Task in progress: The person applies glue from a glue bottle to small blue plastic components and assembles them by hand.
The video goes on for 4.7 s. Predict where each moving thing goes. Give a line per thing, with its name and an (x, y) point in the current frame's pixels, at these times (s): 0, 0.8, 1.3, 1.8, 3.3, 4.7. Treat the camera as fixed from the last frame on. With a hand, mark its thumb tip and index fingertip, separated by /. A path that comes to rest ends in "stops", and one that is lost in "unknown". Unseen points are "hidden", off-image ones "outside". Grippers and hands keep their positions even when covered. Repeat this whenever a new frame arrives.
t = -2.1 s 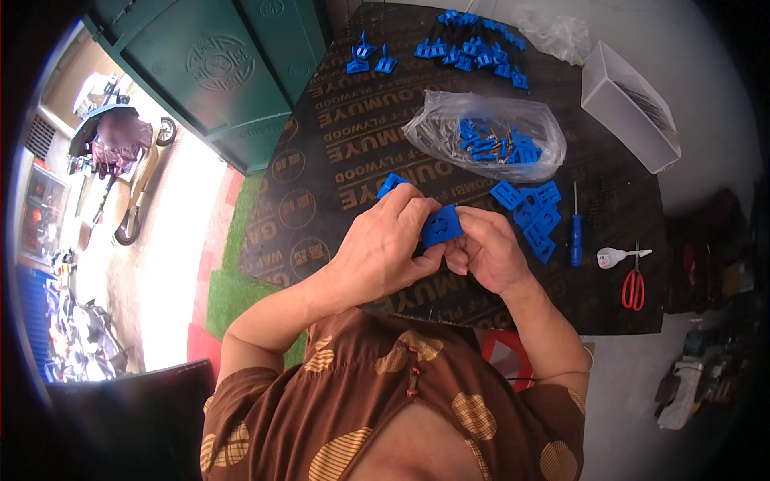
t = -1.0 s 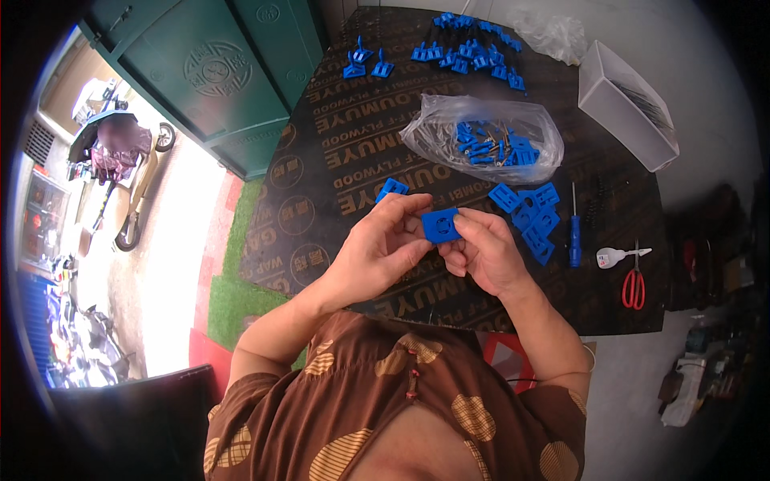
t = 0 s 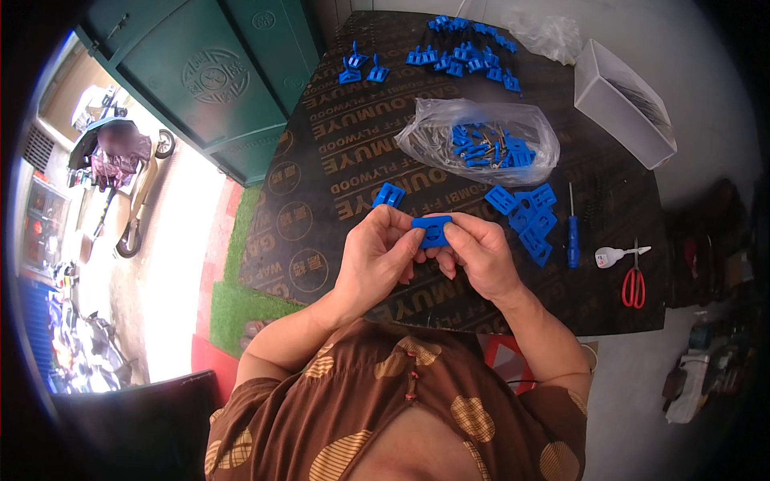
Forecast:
left hand: (420, 230)/(412, 231) (424, 220)/(413, 229) (426, 213)/(417, 222) (425, 218)/(416, 225) (427, 221)/(417, 226) (431, 217)/(436, 230)

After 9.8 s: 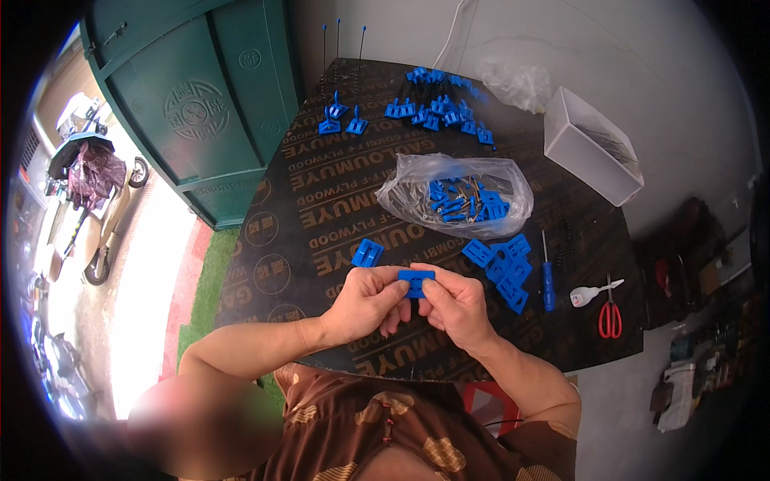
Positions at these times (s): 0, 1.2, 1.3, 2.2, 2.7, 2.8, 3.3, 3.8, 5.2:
blue plastic plate component: (415, 283) (415, 283) (413, 284) (405, 278) (406, 276) (406, 275) (404, 275) (394, 260) (386, 258)
black handheld device: hidden hidden hidden hidden hidden hidden (585, 427) (585, 427) (557, 426)
left hand: (407, 282)/(418, 291) (406, 283)/(416, 293) (405, 283)/(415, 293) (395, 278)/(410, 283) (396, 275)/(408, 288) (396, 274)/(406, 288) (392, 275)/(405, 288) (378, 260)/(390, 261) (374, 256)/(382, 263)
right hand: (427, 285)/(412, 267) (427, 284)/(411, 270) (426, 285)/(409, 271) (420, 280)/(403, 265) (420, 277)/(403, 261) (420, 275)/(404, 261) (416, 276)/(399, 262) (415, 283)/(426, 267) (550, 425)/(547, 429)

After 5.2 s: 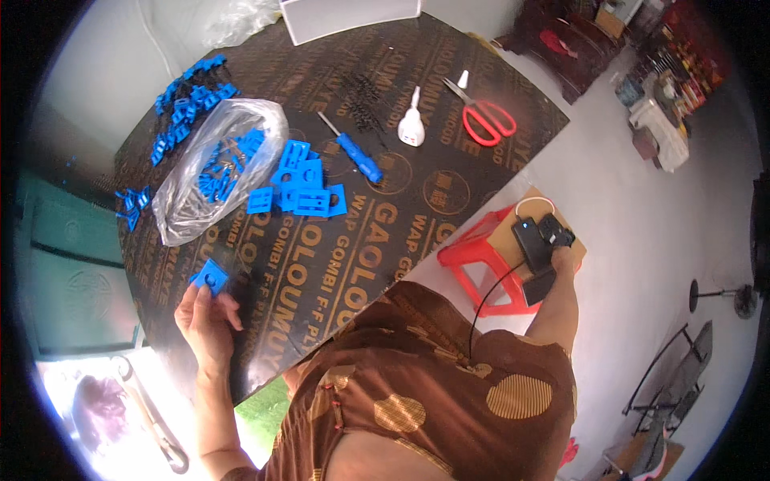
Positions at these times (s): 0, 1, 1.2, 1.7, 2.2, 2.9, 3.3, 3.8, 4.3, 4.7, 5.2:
blue plastic plate component: (211, 278) (218, 277) (221, 276) (225, 275) (228, 275) (215, 280) (225, 279) (227, 281) (218, 276) (220, 269) (223, 277)
black handheld device: (564, 240) (604, 242) (618, 138) (406, 43) (400, 39) stops
left hand: (200, 288)/(213, 284) (206, 286)/(220, 278) (212, 284)/(227, 279) (216, 283)/(233, 277) (220, 280)/(236, 278) (206, 287)/(225, 282) (217, 286)/(235, 278) (217, 288)/(234, 280) (211, 284)/(230, 277) (209, 281)/(218, 263) (213, 284)/(225, 269)
right hand: (554, 248)/(556, 251) (589, 232)/(588, 239) (606, 157)/(605, 148) (429, 44)/(423, 46) (414, 15)/(404, 9) (215, 276)/(223, 249) (223, 272)/(235, 263) (223, 272)/(237, 270) (225, 269)/(225, 264) (231, 266)/(229, 256) (231, 270)/(233, 266)

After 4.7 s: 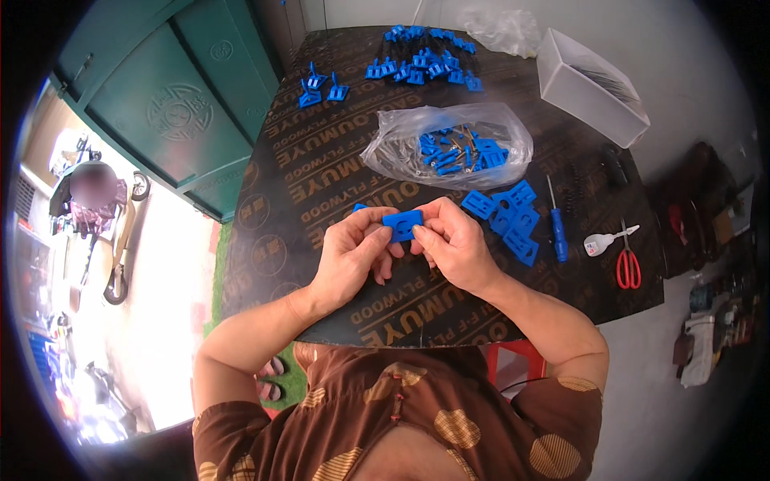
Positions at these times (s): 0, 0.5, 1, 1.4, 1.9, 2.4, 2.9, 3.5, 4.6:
blue plastic plate component: (402, 225) (399, 232) (405, 238) (407, 242) (405, 238) (406, 234) (408, 237) (332, 220) (318, 238)
black handheld device: (615, 167) (615, 167) (615, 167) (615, 167) (615, 167) (615, 167) (615, 167) (615, 167) (643, 130)
left hand: (386, 226)/(398, 217) (387, 231)/(401, 227) (393, 239)/(405, 226) (391, 237)/(405, 232) (394, 235)/(408, 229) (399, 235)/(413, 229) (404, 239)/(417, 229) (317, 229)/(324, 207) (312, 260)/(316, 232)
right hand: (417, 231)/(419, 222) (414, 235)/(417, 232) (415, 228)/(420, 236) (415, 230)/(423, 241) (416, 225)/(421, 233) (416, 229)/(420, 232) (421, 227)/(425, 233) (583, 239)/(578, 216) (646, 150)/(652, 148)

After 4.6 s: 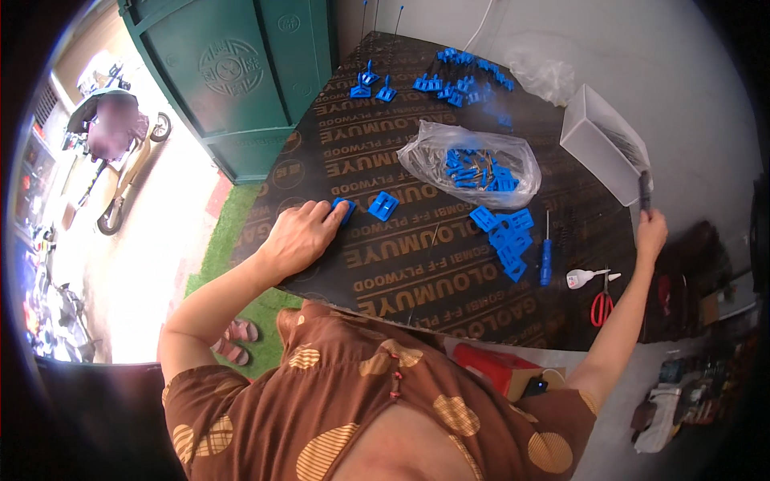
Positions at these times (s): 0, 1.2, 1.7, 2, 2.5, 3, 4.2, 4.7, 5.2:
black handheld device: (645, 192) (475, 178) (450, 205) (449, 209) (448, 209) (447, 210) (448, 215) (451, 228) (452, 231)
left hand: (330, 230)/(341, 205) (455, 184)/(457, 166) (448, 198)/(447, 178) (454, 206)/(442, 180) (454, 210)/(443, 184) (451, 205)/(442, 188) (453, 212)/(445, 192) (456, 232)/(452, 199) (459, 234)/(454, 205)
right hand: (644, 211)/(649, 210) (488, 210)/(486, 209) (470, 223)/(463, 222) (468, 227)/(463, 231) (466, 229)/(463, 235) (467, 231)/(458, 231) (464, 234)/(460, 238) (472, 226)/(467, 226) (471, 229)/(467, 231)

